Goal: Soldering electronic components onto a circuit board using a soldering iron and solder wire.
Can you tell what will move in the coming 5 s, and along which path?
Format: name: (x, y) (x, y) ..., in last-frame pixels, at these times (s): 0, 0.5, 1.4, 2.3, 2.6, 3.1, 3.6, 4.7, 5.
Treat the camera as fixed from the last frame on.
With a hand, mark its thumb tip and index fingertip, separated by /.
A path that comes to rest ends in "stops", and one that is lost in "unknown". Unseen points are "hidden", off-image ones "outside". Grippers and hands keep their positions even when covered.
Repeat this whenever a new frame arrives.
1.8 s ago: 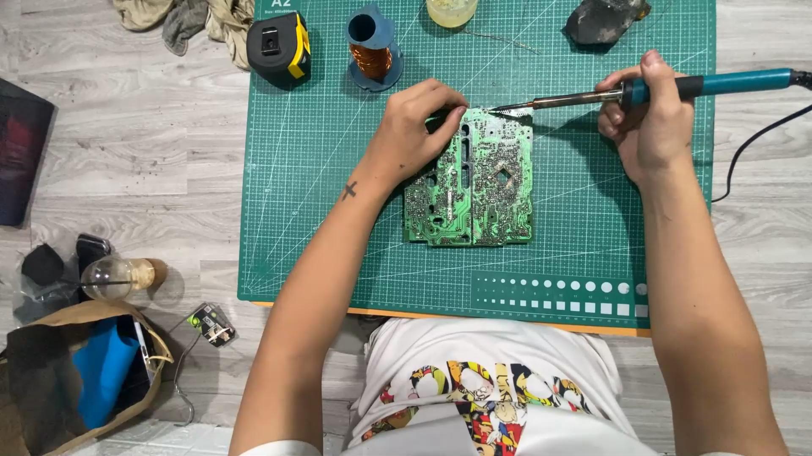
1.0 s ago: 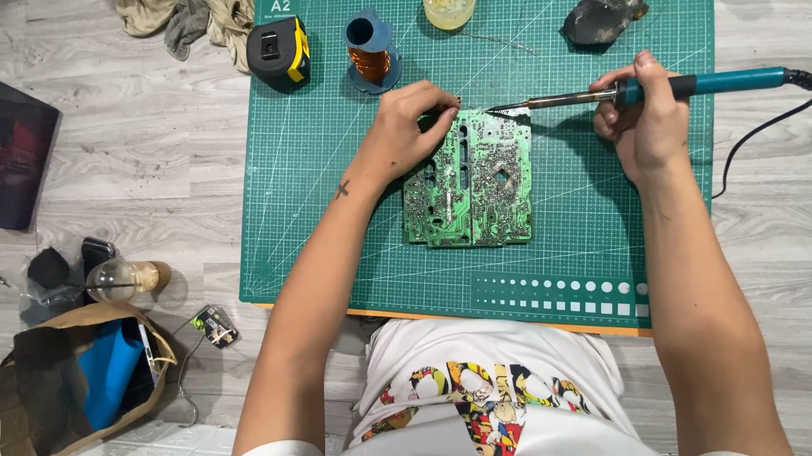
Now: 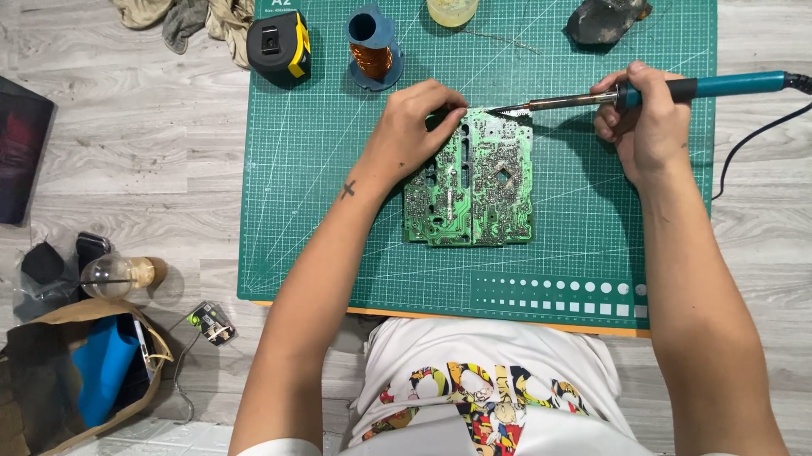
teal soldering iron: (631, 95) (631, 94) (640, 90) (643, 90) (639, 93) (635, 94) (642, 91) stops
right hand: (631, 62)/(604, 92) (629, 62)/(606, 90) (650, 53)/(612, 86) (649, 55)/(614, 87) (641, 59)/(609, 90) (632, 60)/(607, 90) (646, 57)/(611, 88) (648, 56)/(623, 86) (645, 58)/(624, 87)

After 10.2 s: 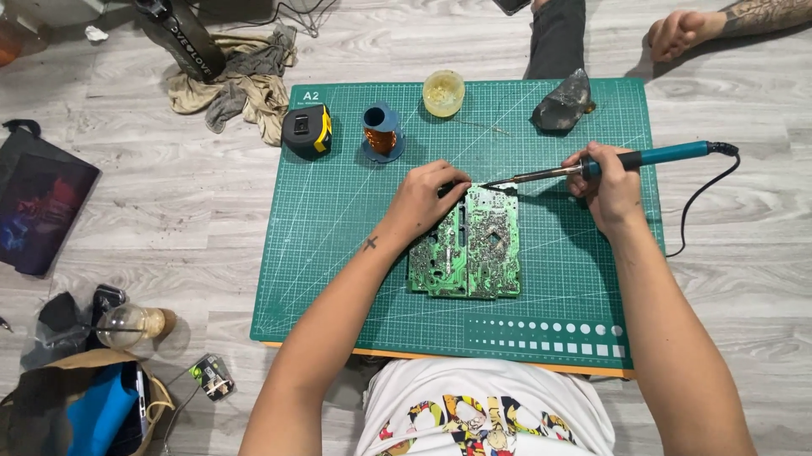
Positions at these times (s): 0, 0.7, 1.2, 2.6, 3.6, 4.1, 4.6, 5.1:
teal soldering iron: (593, 166) (596, 166) (593, 164) (549, 158) stops
left hand: (466, 186)/(468, 182) (465, 187)/(467, 182) (465, 186)/(467, 182) (482, 197)/(480, 197) (487, 202)/(492, 198) (490, 207)/(493, 204) (482, 200)/(480, 202) (483, 207)/(484, 202)
right hand: (589, 142)/(569, 162) (593, 142)/(574, 161) (589, 142)/(570, 163) (494, 202)/(497, 198) (501, 206)/(498, 203) (502, 209)/(496, 208) (495, 203)/(491, 192) (493, 200)/(492, 200)

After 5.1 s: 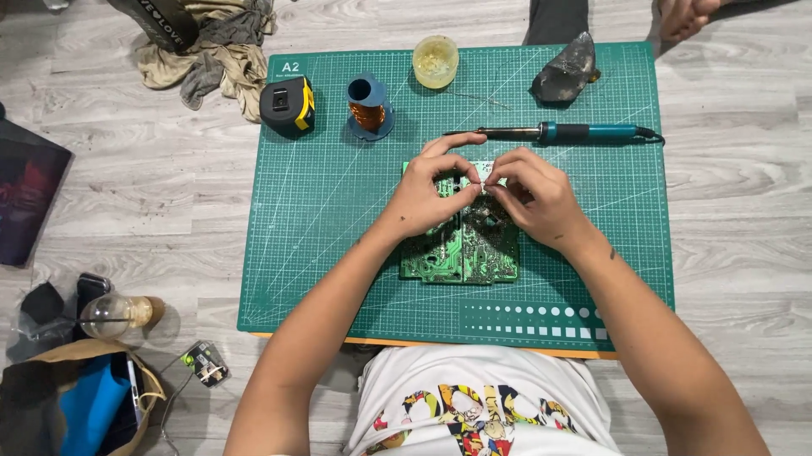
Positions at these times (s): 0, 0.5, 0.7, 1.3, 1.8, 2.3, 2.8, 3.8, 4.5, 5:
left hand: (479, 190)/(480, 185) (481, 184)/(478, 182) (478, 182)/(479, 180) (481, 185)/(482, 182) (473, 176)/(472, 167) (477, 179)/(478, 177) (476, 179)/(479, 167) (482, 181)/(481, 170) (476, 179)/(476, 179) (478, 183)/(481, 183)

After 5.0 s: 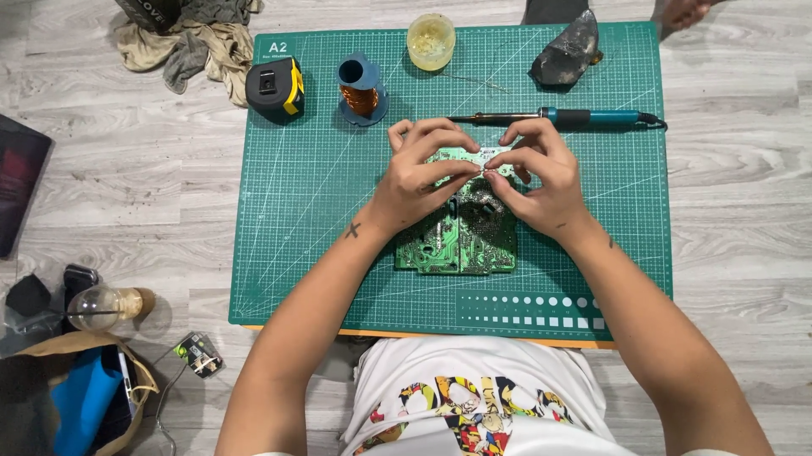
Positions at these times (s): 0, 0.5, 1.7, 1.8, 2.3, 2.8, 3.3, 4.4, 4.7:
left hand: (476, 171)/(480, 171) (483, 170)/(483, 174) (488, 176)/(484, 161) (487, 172)/(484, 167) (483, 169)/(479, 169) (485, 179)/(482, 173) (475, 172)/(472, 170) (477, 168)/(479, 166) (470, 160)/(467, 159)
right hand: (488, 166)/(491, 166) (489, 171)/(493, 172) (495, 167)/(497, 169) (494, 167)/(496, 168) (488, 167)/(492, 166) (492, 172)/(495, 173) (486, 172)/(487, 169) (490, 167)/(489, 164) (490, 166)/(495, 146)

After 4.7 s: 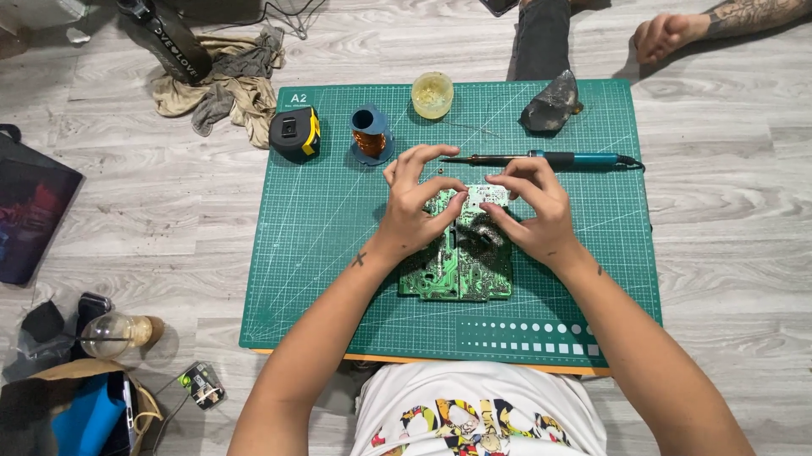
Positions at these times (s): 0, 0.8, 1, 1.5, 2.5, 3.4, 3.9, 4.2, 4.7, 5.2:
teal soldering iron: (538, 161) (538, 161) (538, 161) (538, 161) (538, 160) (591, 155) (641, 152) (655, 152) (650, 153) (600, 144)
left hand: (466, 193)/(463, 192) (474, 195)/(472, 192) (471, 192)/(469, 191) (472, 196)/(472, 195) (451, 175)/(452, 174) (443, 167)/(447, 168) (452, 176)/(454, 179) (450, 173)/(452, 176) (449, 175)/(452, 171) (455, 186)/(459, 183)
right hand: (484, 198)/(487, 181) (488, 195)/(490, 185) (488, 194)/(490, 186) (487, 195)/(488, 195) (542, 174)/(547, 152) (614, 131)/(625, 129) (646, 130)/(673, 96) (667, 127)/(653, 141) (664, 129)/(643, 156) (595, 131)/(586, 128)

